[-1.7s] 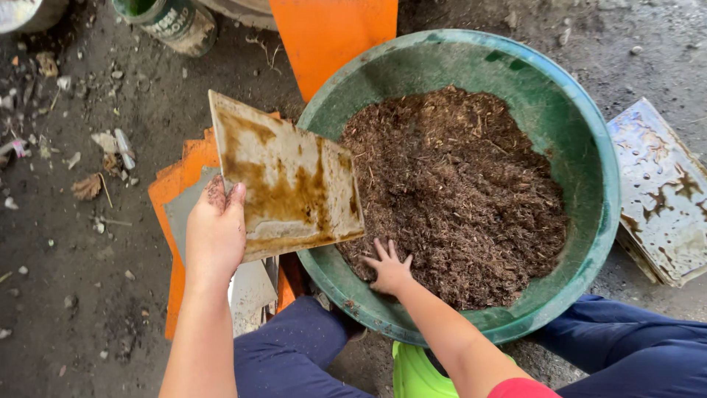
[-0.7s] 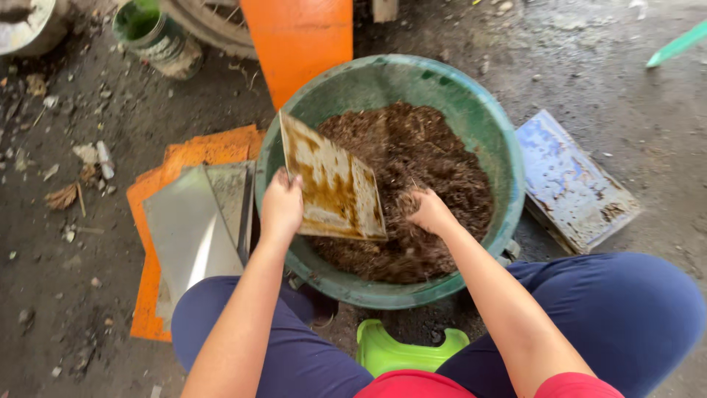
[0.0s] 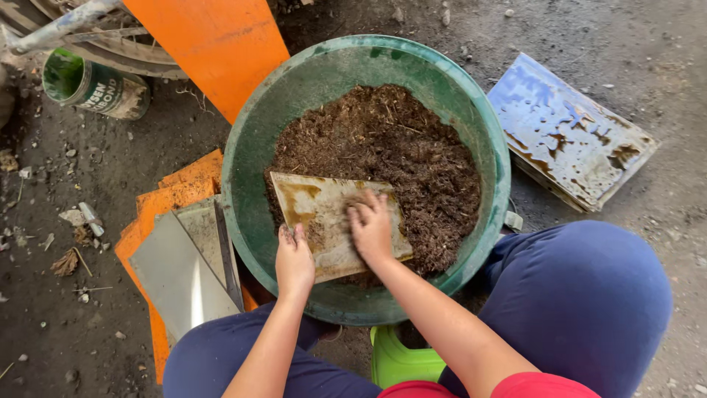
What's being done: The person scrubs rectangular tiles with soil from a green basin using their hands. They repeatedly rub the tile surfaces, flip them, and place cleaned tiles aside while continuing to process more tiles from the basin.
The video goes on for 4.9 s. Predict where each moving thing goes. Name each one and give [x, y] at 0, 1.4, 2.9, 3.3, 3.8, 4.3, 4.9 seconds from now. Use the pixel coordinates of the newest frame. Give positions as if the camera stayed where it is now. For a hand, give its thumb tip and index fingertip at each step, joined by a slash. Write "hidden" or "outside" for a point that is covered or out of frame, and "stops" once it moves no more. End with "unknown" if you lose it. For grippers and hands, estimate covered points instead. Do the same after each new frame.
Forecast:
rectangular grey metal tile: [335, 224] [337, 218] [340, 219] [346, 199] [338, 200] [351, 193] [332, 178]
handful of brown soil: [358, 206] [336, 238] [385, 213] [374, 203] [365, 199] [325, 203] [328, 190]
left hand: [297, 223]/[284, 223] [290, 220]/[288, 215] [313, 220]/[302, 213] [304, 196]/[311, 188] [322, 229]/[318, 214] [331, 234]/[326, 219] [347, 239]/[338, 221]
right hand: [349, 207]/[353, 201] [339, 242]/[335, 225] [381, 209]/[385, 206] [374, 180]/[366, 177] [363, 195]/[369, 175] [326, 215]/[322, 198] [327, 204]/[320, 193]

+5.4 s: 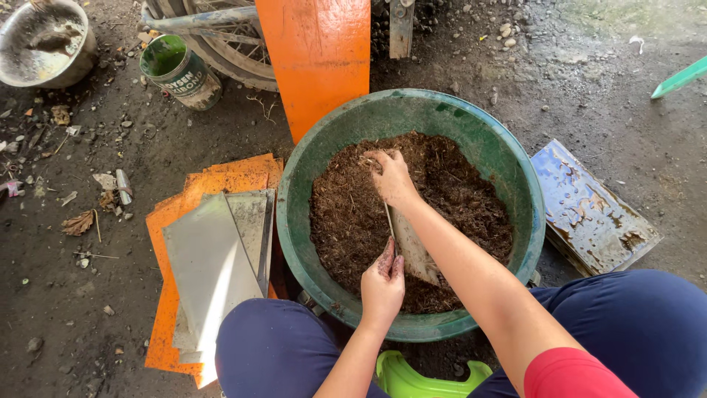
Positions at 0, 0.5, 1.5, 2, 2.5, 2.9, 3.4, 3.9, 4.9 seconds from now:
rectangular grey metal tile: [407, 232] [395, 214] [371, 248] [374, 249] [372, 246] [371, 235] [361, 251] [365, 251] [373, 262]
handful of brown soil: [373, 164] [396, 231] hidden hidden [433, 249] [370, 240] [403, 261] [414, 266] [377, 249]
left hand: [401, 258]/[393, 240] [387, 253]/[380, 236] [349, 291]/[339, 274] [338, 279]/[327, 262] [334, 251]/[327, 248] [330, 237]/[329, 241] [322, 254]/[316, 254] [327, 253]/[319, 252] [325, 272]/[318, 267]
right hand: [374, 163]/[371, 155] [395, 240]/[396, 226] [385, 214]/[382, 207] [417, 246]/[419, 237] [426, 261]/[433, 241] [356, 249]/[366, 229] [399, 266]/[409, 252] [410, 273]/[418, 258] [372, 254]/[378, 236]

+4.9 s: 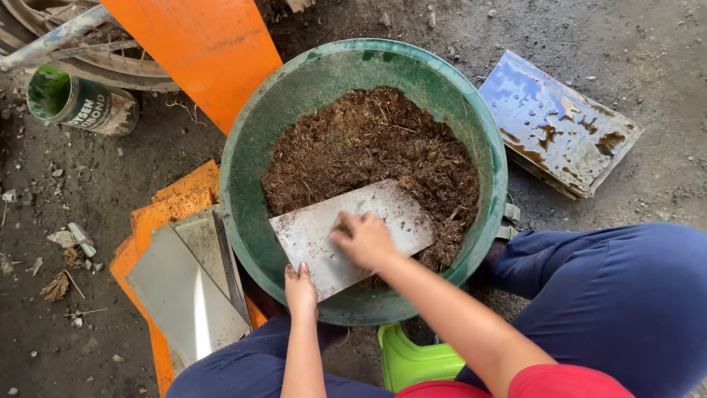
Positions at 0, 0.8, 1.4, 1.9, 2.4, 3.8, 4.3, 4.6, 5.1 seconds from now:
rectangular grey metal tile: [349, 238] [354, 241] [351, 256] [361, 250] [355, 237] [359, 228] [360, 223] [362, 230] [367, 229]
handful of brown soil: [342, 229] hidden hidden hidden [336, 218] [353, 236] [321, 242] [356, 190] [297, 227]
left hand: [301, 264]/[295, 259] [308, 272]/[305, 267] [307, 287]/[309, 284] [307, 281]/[304, 283] [305, 256]/[303, 256] [294, 247]/[305, 245] [289, 248]/[304, 234] [307, 250]/[304, 249] [290, 257]/[306, 256]
right hand: [337, 237]/[341, 215] [422, 232]/[426, 221] [387, 194]/[382, 182] [426, 194]/[409, 177] [331, 228]/[335, 208] [354, 244]/[350, 232] [327, 247]/[318, 231] [350, 194]/[349, 187] [304, 238]/[293, 226]

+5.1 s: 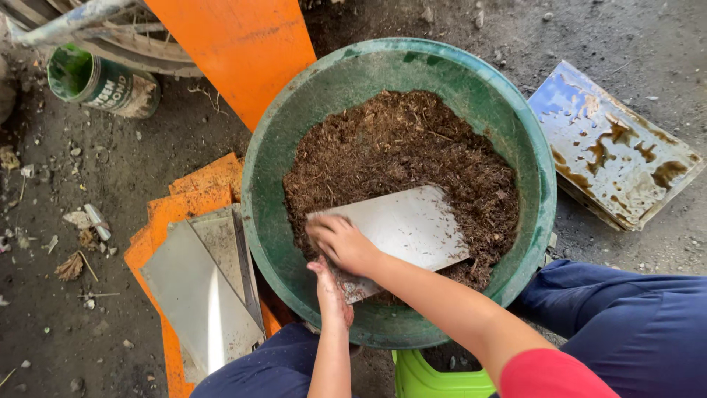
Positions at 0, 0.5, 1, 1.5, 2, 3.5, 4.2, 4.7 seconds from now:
rectangular grey metal tile: [389, 238] [383, 229] [352, 197] [356, 219] [346, 229] [314, 236] [362, 263] [355, 270]
handful of brown soil: [318, 232] [410, 227] hidden hidden hidden [435, 214] [363, 208] [422, 214]
left hand: [308, 262]/[322, 259] [338, 242]/[323, 232] [301, 224]/[290, 200] [279, 223]/[309, 202] [312, 228]/[265, 236] [269, 216]/[260, 194] [334, 260]/[322, 235] [311, 274]/[303, 262]
right hand: [324, 245]/[314, 231] [406, 232]/[404, 225] [420, 239]/[426, 217] [422, 288]/[414, 241] [431, 257]/[421, 234] [430, 231]/[432, 201] [353, 217]/[352, 196] [412, 220]/[419, 202]

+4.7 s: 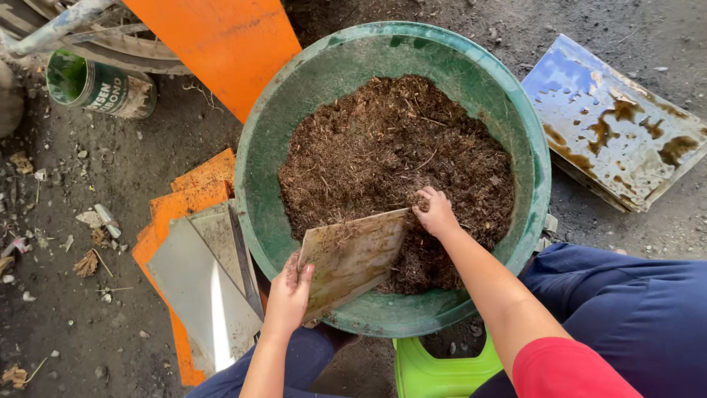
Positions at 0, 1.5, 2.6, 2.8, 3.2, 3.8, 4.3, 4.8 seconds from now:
rectangular grey metal tile: [351, 260] [371, 257] [375, 243] [377, 239] [376, 239] [380, 231] [387, 221] [387, 234]
handful of brown soil: [421, 201] [412, 193] [417, 228] [389, 237] [431, 235] [400, 262] [363, 224] [342, 195]
left hand: [307, 265]/[300, 253] [318, 255]/[312, 248] [312, 241]/[324, 231] [317, 233]/[327, 227] [318, 232]/[335, 234] [327, 221]/[330, 204] [333, 216]/[342, 201] [318, 224]/[331, 209]
right hand: [411, 207]/[418, 189] [402, 208]/[406, 196] [414, 221]/[418, 213] [383, 238]/[385, 223] [420, 235]/[428, 225] [396, 272]/[399, 251] [363, 227]/[360, 211] [345, 211]/[342, 194]

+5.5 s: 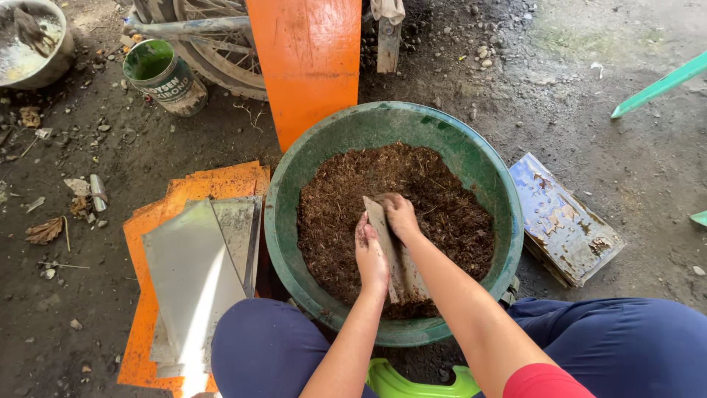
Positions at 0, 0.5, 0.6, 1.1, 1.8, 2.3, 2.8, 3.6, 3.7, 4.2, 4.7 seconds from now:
rectangular grey metal tile: [393, 252] [388, 251] [387, 250] [381, 246] [375, 257] [359, 277] [323, 275] [344, 267] [346, 272] [339, 269] [339, 244]
handful of brown soil: [386, 203] [377, 212] [373, 229] [390, 264] [411, 274] [402, 270] hidden hidden hidden hidden hidden
left hand: [365, 225]/[368, 214] [361, 224]/[360, 213] [357, 226]/[355, 215] [347, 225]/[346, 218] [331, 234]/[331, 228] [327, 262]/[322, 267] [282, 275]/[274, 269] [312, 290]/[304, 280] [313, 296]/[304, 284] [300, 293]/[289, 277] [299, 267]/[290, 256]
right hand: [382, 197]/[381, 193] [375, 217]/[381, 206] [372, 231]/[376, 219] [387, 262]/[384, 254] [402, 271]/[398, 270] [399, 271]/[397, 265] [423, 290]/[410, 269] [382, 210]/[382, 197] [416, 197]/[414, 189] [417, 186]/[417, 176] [367, 239]/[365, 233]

